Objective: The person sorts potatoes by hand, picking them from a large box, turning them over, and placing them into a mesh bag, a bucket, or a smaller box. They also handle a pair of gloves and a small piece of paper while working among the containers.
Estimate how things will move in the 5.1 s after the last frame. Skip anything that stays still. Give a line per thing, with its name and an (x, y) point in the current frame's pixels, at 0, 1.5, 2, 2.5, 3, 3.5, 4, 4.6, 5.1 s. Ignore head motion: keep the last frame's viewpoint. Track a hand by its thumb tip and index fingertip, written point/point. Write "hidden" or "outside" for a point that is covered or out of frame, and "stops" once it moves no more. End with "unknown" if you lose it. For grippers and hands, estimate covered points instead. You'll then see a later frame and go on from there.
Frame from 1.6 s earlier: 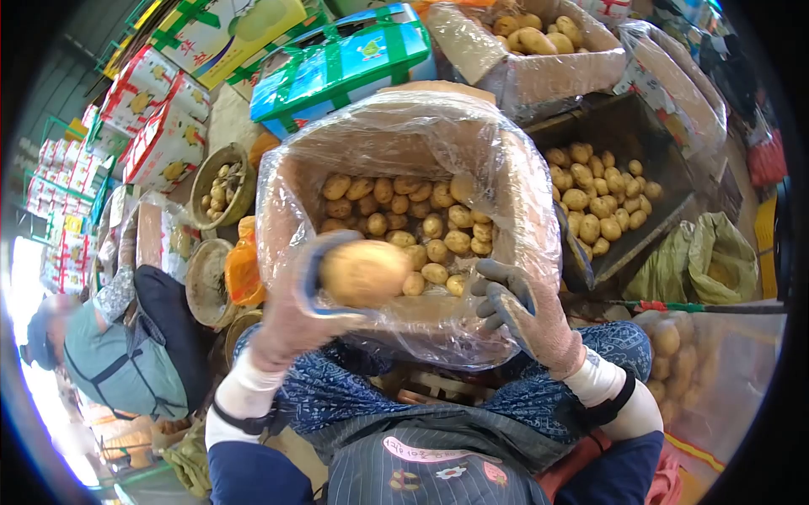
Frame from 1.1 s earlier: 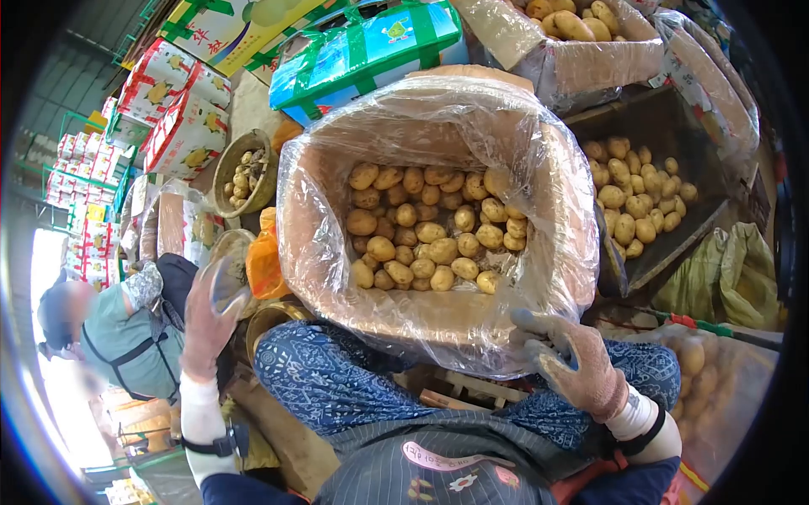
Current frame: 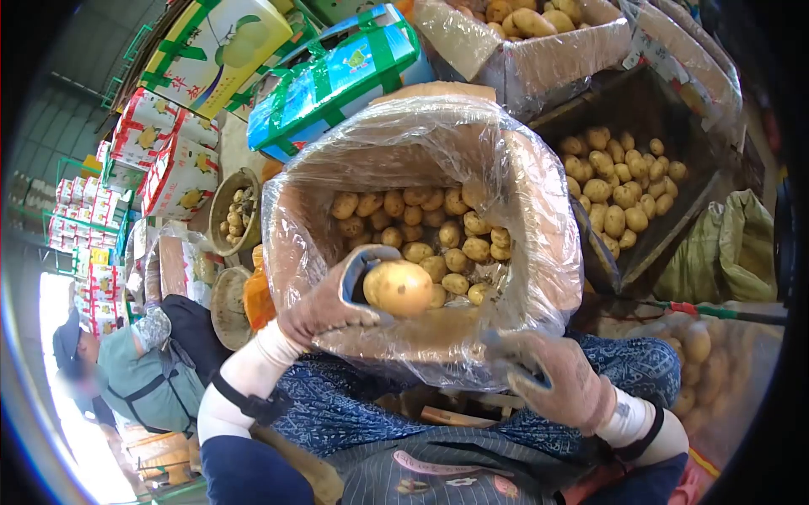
large round potato: (399, 288) (466, 342) (462, 342) (465, 347) (462, 343) (464, 359) (463, 358) (625, 354) hidden
left hand: (391, 330)/(394, 253) (458, 383)/(456, 301) (451, 367)/(462, 297) unknown
right hand: (503, 378)/(495, 336) (470, 384)/(486, 295) (482, 379)/(500, 304) (484, 378)/(501, 308) (481, 378)/(498, 314) (484, 354)/(489, 315) (485, 348)/(487, 311) (606, 396)/(662, 319) unknown

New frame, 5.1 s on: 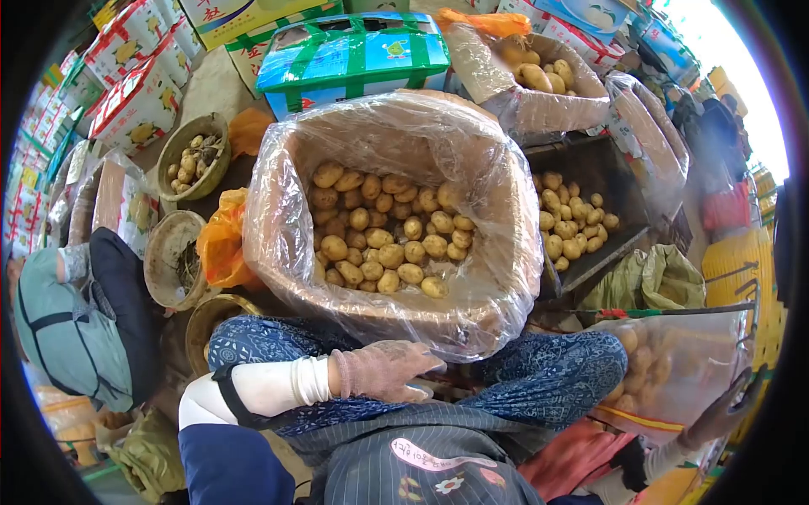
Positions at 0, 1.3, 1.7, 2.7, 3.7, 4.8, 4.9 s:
blemished oval potato: hidden hidden hidden (386, 190) (233, 239) hidden hidden
left hand: (425, 396)/(442, 364) (391, 221)/(401, 216) (400, 217)/(403, 209) (386, 201)/(386, 174) (227, 232)/(220, 228) (248, 227)/(245, 209) (249, 235)/(248, 215)
right hand: (744, 375)/(757, 364) (540, 314)/(537, 275) (541, 318)/(542, 281) (521, 331)/(522, 293) (467, 279)/(458, 252) (470, 291)/(460, 262) (471, 297)/(463, 267)

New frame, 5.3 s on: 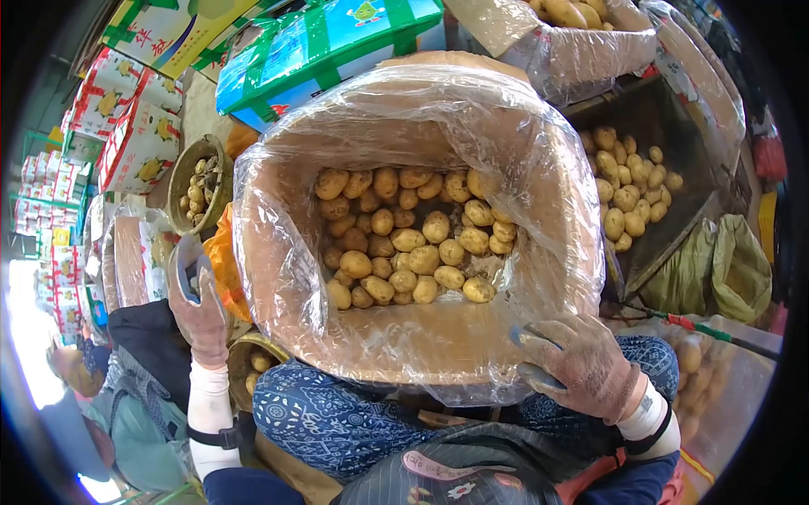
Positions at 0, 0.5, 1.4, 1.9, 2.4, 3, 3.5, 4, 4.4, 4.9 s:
spotted oblong potato: hidden hidden hidden (453, 272) (451, 354) (465, 363) (587, 288) (565, 286) (510, 279) (201, 261)
pair of yellow potatoes: hidden hidden hidden (485, 287) (494, 362) (476, 389) (455, 416) (193, 414) hidden hidden
left hand: (198, 266)/(181, 243) (445, 237)/(444, 197) (431, 179)/(430, 166) (450, 293)/(462, 228) (425, 376)/(473, 303) (416, 354)/(453, 298) (330, 426)/(457, 349) (163, 422)/(187, 389) (234, 386)/(237, 371) (250, 294)/(242, 289)
right hand: (526, 375)/(523, 339) (573, 419)/(577, 381) (583, 409)/(585, 370) (556, 428)/(564, 389) (481, 434)/(530, 345) (464, 413)/(500, 327) (658, 300)/(566, 276) (626, 301)/(553, 273) (561, 291)/(509, 271) (196, 279)/(206, 236)

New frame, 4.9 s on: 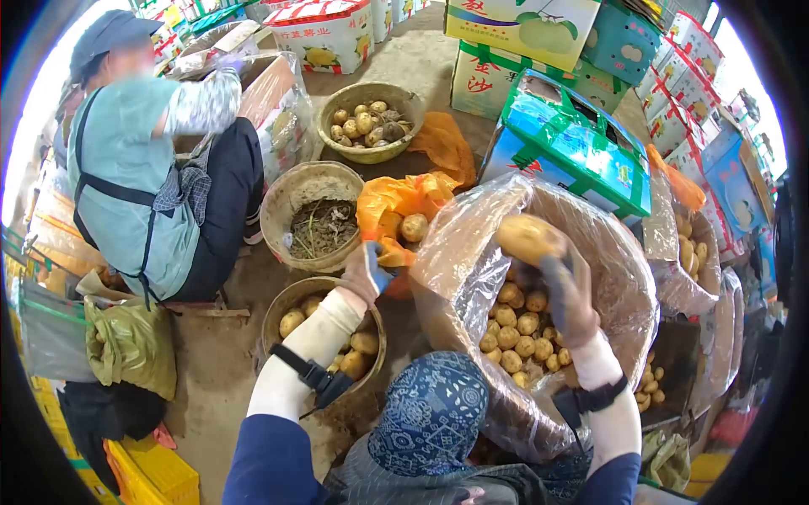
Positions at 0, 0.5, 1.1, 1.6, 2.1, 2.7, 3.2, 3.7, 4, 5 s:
orange plastic bag: (398, 221) (378, 232) (386, 185) (404, 217) (422, 242) (392, 218) (387, 210) (408, 217) stops
left hand: (388, 257)/(380, 245) (333, 236)/(344, 216) (308, 168)/(339, 156) (329, 245)/(348, 234) (425, 208)/(421, 186) (357, 137)/(353, 137) (342, 248)/(334, 219) (463, 267)/(469, 223) (546, 328)/(547, 309) (548, 322)/(544, 312)
right hand: (542, 255)/(535, 226) (423, 219)/(442, 189) (448, 135)/(447, 136) (454, 186)/(459, 161) (459, 182)/(452, 176) (414, 265)/(417, 242) (436, 252)/(433, 224) (626, 390)/(636, 368) (610, 426)/(623, 406) (608, 450)/(615, 429)

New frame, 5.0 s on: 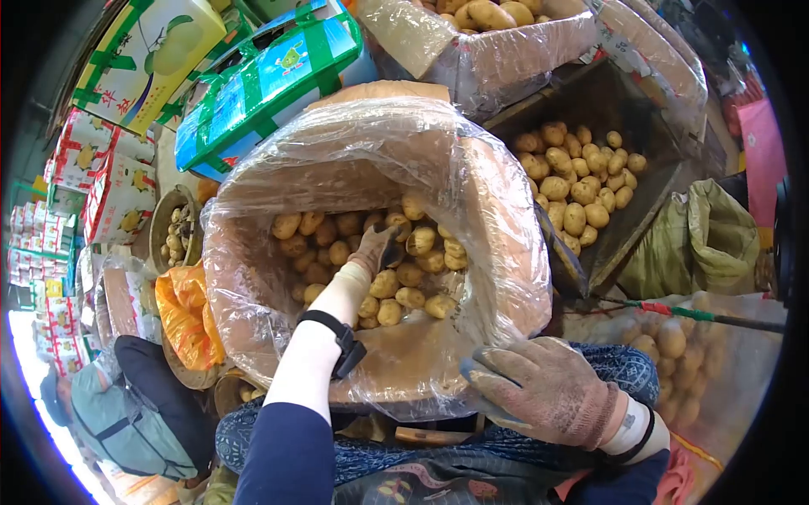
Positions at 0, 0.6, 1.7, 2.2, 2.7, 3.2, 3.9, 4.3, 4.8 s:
smooth round potato: hidden hidden (384, 379) (391, 385) (397, 384) (397, 384) (418, 394) (548, 287) hidden
left hand: (402, 236)/(396, 227) (410, 205)/(392, 191) (399, 421)/(374, 336) (395, 417)/(356, 341) (341, 368)/(411, 371) (395, 435)/(391, 329) (423, 427)/(417, 355) (356, 328)/(342, 276) (431, 254)/(416, 230)
right hand: (494, 405)/(478, 373) (500, 394)/(491, 360) (459, 362)/(444, 331) (414, 439)/(396, 331) (417, 430)/(412, 334) (443, 375)/(438, 317) (432, 434)/(425, 342) (564, 306)/(544, 277) (575, 305)/(552, 269)

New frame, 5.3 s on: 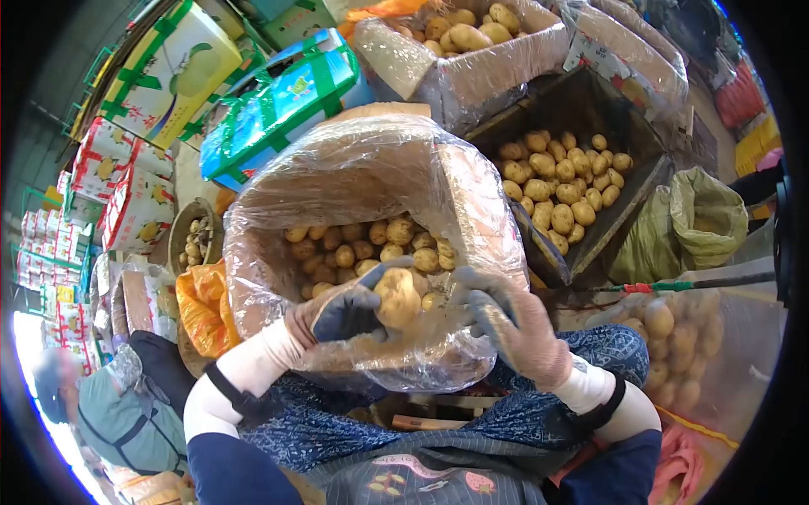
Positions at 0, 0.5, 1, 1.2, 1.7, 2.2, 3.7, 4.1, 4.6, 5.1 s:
pale yellow potato: (397, 298) (419, 355) (203, 336) (199, 385) hidden hidden hidden hidden hidden hidden
left hand: (379, 299)/(411, 264) (390, 359)/(424, 306) (186, 354)/(188, 309) (192, 392)/(185, 367) (306, 279)/(302, 246) (401, 246)/(401, 214) (410, 367)/(403, 315) (409, 369)/(402, 316) (413, 368)/(395, 296) (406, 375)/(394, 300)
right hand: (474, 303)/(467, 275) (436, 327)/(429, 310) (437, 414)/(432, 389) (445, 410)/(431, 388) (446, 393)/(435, 369) (465, 398)/(443, 355) (428, 335)/(414, 307) (424, 335)/(412, 308) (417, 369)/(418, 294) (421, 371)/(420, 288)

